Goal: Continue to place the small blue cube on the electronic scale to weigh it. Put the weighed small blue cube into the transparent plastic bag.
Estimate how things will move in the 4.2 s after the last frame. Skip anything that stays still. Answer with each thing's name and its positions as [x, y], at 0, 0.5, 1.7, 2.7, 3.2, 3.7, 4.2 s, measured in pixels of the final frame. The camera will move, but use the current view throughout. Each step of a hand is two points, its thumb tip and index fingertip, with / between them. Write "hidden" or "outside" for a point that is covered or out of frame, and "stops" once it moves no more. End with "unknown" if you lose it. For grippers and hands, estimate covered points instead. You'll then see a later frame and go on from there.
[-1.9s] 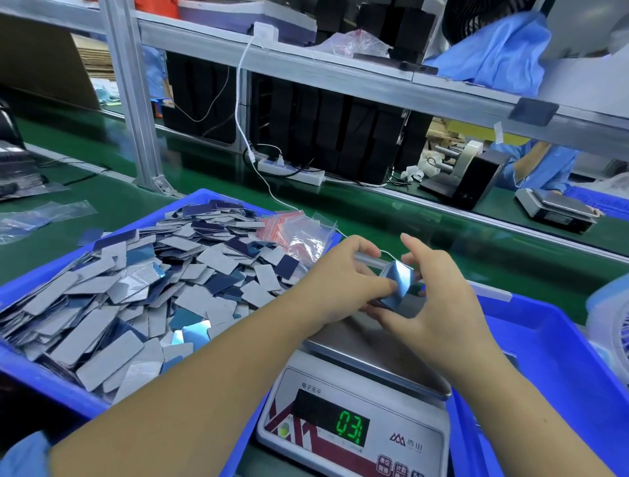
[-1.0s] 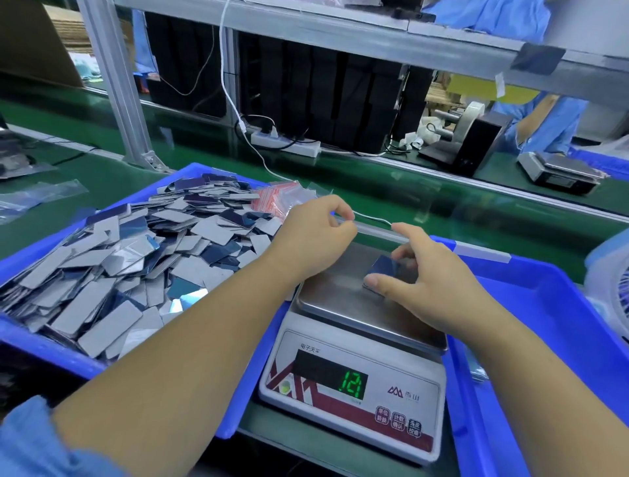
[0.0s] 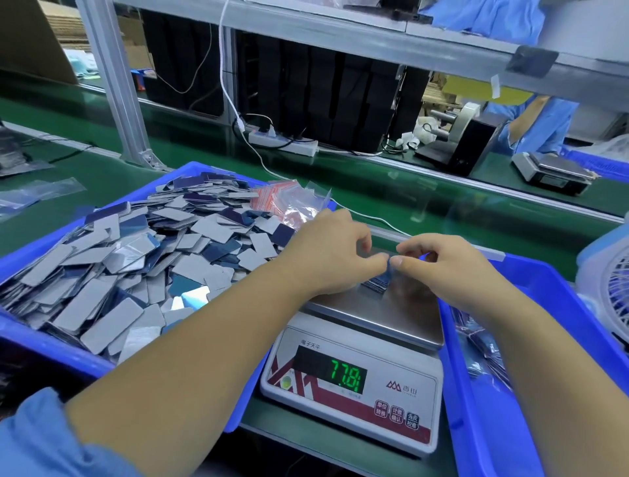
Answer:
stack of small blue plates: [378, 280] [382, 267] [391, 273] [384, 275] stops
left hand: [390, 252]/[369, 255] [399, 279]/[358, 264] [385, 290]/[390, 259] [355, 245]/[370, 235] [301, 235]/[320, 234] [294, 216]/[313, 212] [300, 221]/[305, 232]
right hand: [389, 257]/[395, 255] [380, 262]/[395, 277] [384, 285]/[394, 276] [382, 280]/[384, 273] stops

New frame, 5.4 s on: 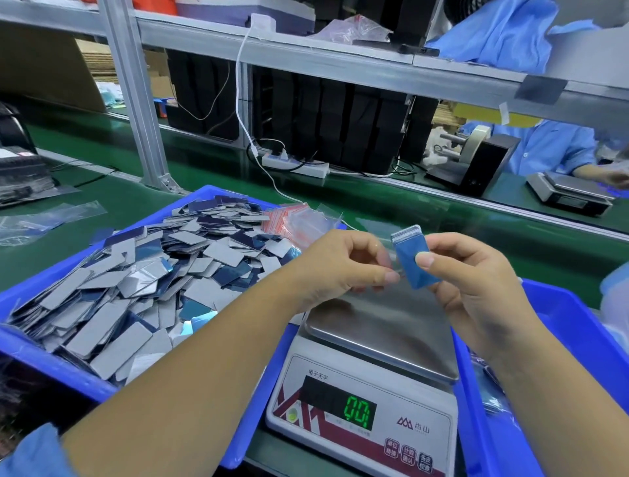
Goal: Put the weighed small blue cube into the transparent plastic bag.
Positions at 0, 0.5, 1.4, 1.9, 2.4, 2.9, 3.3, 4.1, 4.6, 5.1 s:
stack of small blue plates: [415, 257] [408, 265] [390, 300] [395, 293] [398, 266] [398, 272] [398, 268] [368, 235] [383, 253] [383, 290]
small transparent zip bag: [371, 243] [360, 244] [350, 244] [345, 233] [351, 233] [364, 229] [366, 233] [367, 230] [383, 249] [381, 281]
left hand: [395, 281]/[387, 270] [387, 282]/[399, 276] [373, 257]/[370, 263] [374, 224]/[354, 250] [380, 223]/[379, 248] [391, 261]/[403, 253] [399, 256]/[401, 266] [402, 256]/[393, 254] [405, 274]/[415, 249] [384, 268]/[395, 252]
right hand: [416, 263]/[415, 248] [409, 270]/[408, 252] [390, 306]/[389, 299] [395, 295]/[394, 290] [399, 272]/[399, 254] [390, 273]/[396, 256] [398, 268]/[420, 239] [405, 263]/[403, 259] [408, 253]/[417, 252] [404, 260]/[412, 242]

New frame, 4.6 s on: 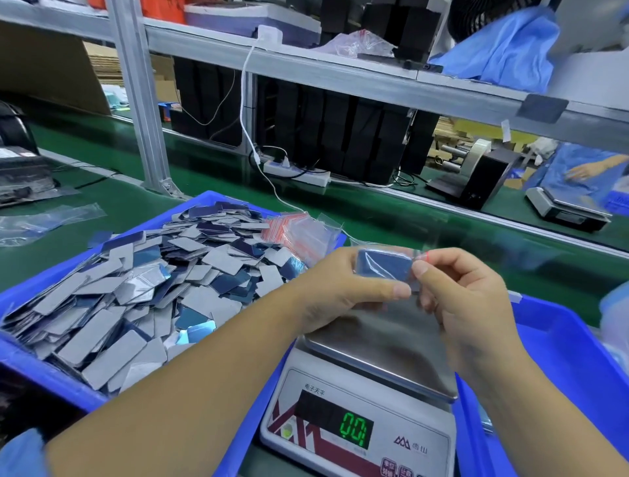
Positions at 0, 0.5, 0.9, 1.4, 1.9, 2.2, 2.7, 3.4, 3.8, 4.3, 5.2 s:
stack of small blue plates: [383, 267] [383, 304] [381, 302] [384, 307] [388, 308] [391, 312] [382, 308] [386, 315] [381, 312] [398, 319] [394, 319]
small transparent zip bag: [383, 263] [381, 295] [382, 293] [384, 298] [387, 300] [389, 304] [382, 300] [385, 307] [383, 303] [398, 308] [392, 313]
left hand: [406, 289]/[416, 264] [384, 282]/[396, 266] [382, 271]/[377, 267] [382, 273]/[379, 275] [382, 275]/[383, 277] [398, 279]/[399, 278] [391, 275]/[390, 278] [393, 282]/[394, 283] [383, 281]/[382, 283] [380, 279]/[380, 285] [358, 254]/[359, 266]
right hand: [409, 268]/[418, 267] [405, 275]/[413, 257] [403, 276]/[417, 261] [407, 280]/[416, 266] [399, 282]/[413, 277] [399, 284]/[417, 278] [402, 285]/[421, 280] [394, 289]/[419, 282] [407, 289]/[434, 281] [407, 289]/[437, 279] [399, 298]/[401, 303]

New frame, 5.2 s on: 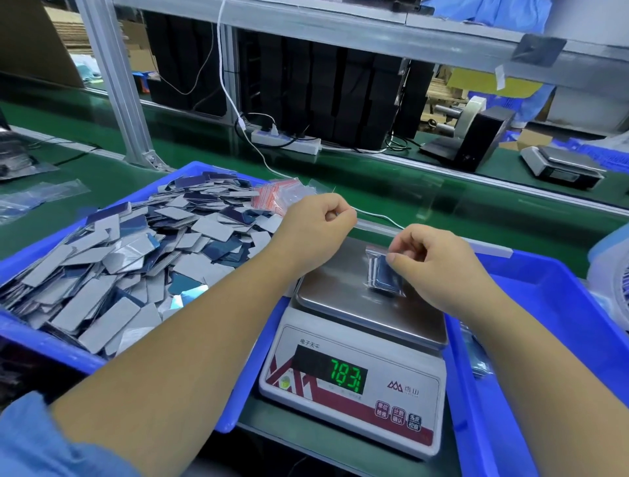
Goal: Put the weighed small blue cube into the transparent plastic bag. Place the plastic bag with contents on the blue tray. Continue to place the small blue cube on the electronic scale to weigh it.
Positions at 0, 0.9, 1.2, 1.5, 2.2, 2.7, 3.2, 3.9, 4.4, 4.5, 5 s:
stack of small blue plates: [386, 275] [455, 304] [475, 313] [471, 297] stops
small transparent zip bag: [384, 270] [452, 297] [473, 306] [468, 293] stops
handful of blue and white plates: hidden hidden hidden hidden hidden hidden hidden [194, 352] [171, 343] [171, 336] [199, 284]
left hand: [348, 213]/[350, 225] [346, 221]/[347, 232] [348, 222]/[347, 234] [350, 222]/[349, 235] [350, 154]/[356, 169] [317, 147]/[320, 161] [308, 100]/[314, 117] [275, 91]/[281, 102] [244, 72]/[251, 80] [239, 68]/[246, 76] [231, 65]/[241, 73]
right hand: [390, 255]/[393, 259] [436, 263]/[438, 260] [475, 277]/[488, 286] [465, 265]/[470, 277] [318, 262]/[334, 273] [235, 263]/[273, 257] [240, 274]/[246, 233] [164, 389]/[162, 324] [150, 376]/[143, 317] [150, 362]/[143, 320] [194, 297]/[193, 280]

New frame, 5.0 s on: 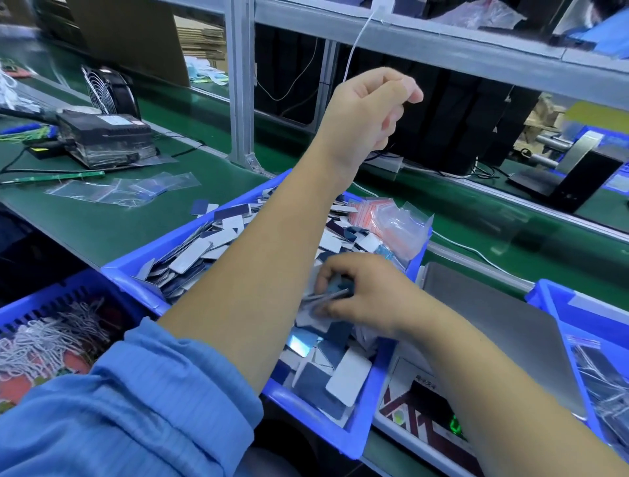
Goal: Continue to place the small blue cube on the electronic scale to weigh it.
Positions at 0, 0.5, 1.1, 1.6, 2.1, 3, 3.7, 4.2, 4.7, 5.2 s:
handful of blue and white plates: [324, 300] [367, 238] [511, 308] [502, 321] [515, 336] stops
few dark blue plates with white backs: hidden hidden hidden [391, 307] [406, 295] [414, 213] [492, 263] [546, 314] [520, 330] [523, 334]
left hand: [399, 96]/[410, 106] [409, 144]/[419, 152] [414, 313]/[413, 282] [383, 326]/[398, 291] [394, 317]/[416, 289] [402, 214]/[413, 219] [474, 251]/[499, 250] [507, 296]/[548, 289] [391, 298]/[396, 271] [406, 285]/[403, 288]
right hand: [315, 311]/[321, 295] [362, 246]/[371, 238] [508, 310]/[519, 303] [526, 348]/[495, 320] [546, 361]/[507, 325] [544, 313]/[525, 306] [529, 293]/[522, 298] [534, 294]/[528, 284] [510, 303]/[516, 297] [515, 301]/[518, 305]

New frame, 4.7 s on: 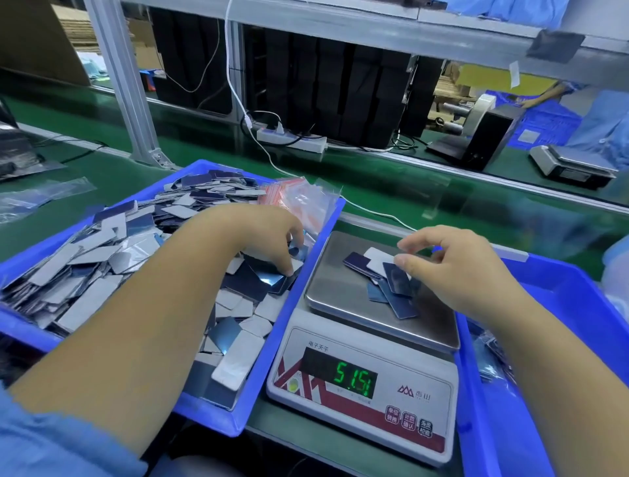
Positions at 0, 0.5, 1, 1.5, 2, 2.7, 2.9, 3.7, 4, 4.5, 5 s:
handful of blue and white plates: [381, 283] [381, 283] [381, 283] [381, 283] [381, 283] [381, 283] [395, 286] [390, 285] [394, 283] [410, 236] [412, 240]
few small blue plates: hidden [292, 261] [383, 249] [389, 277] [390, 278] [390, 278] [397, 273] [395, 278] [400, 277] [415, 240] [418, 248]
left hand: [294, 272]/[301, 245] [308, 257]/[305, 261] [362, 244]/[378, 242] [343, 225]/[352, 226] [340, 227]/[349, 233] [381, 250]/[395, 214] [393, 286]/[391, 231] [388, 302]/[374, 262] [391, 298]/[387, 255] [387, 239]/[412, 219] [384, 249]/[421, 212]
right hand: [395, 256]/[397, 249] [399, 254]/[399, 257] [386, 250]/[385, 238] [397, 270]/[402, 270] [403, 261]/[414, 251] [394, 282]/[407, 264] [395, 289]/[405, 271] [387, 295]/[397, 274] [390, 289]/[405, 279] [407, 255]/[421, 238] [396, 258]/[408, 236]

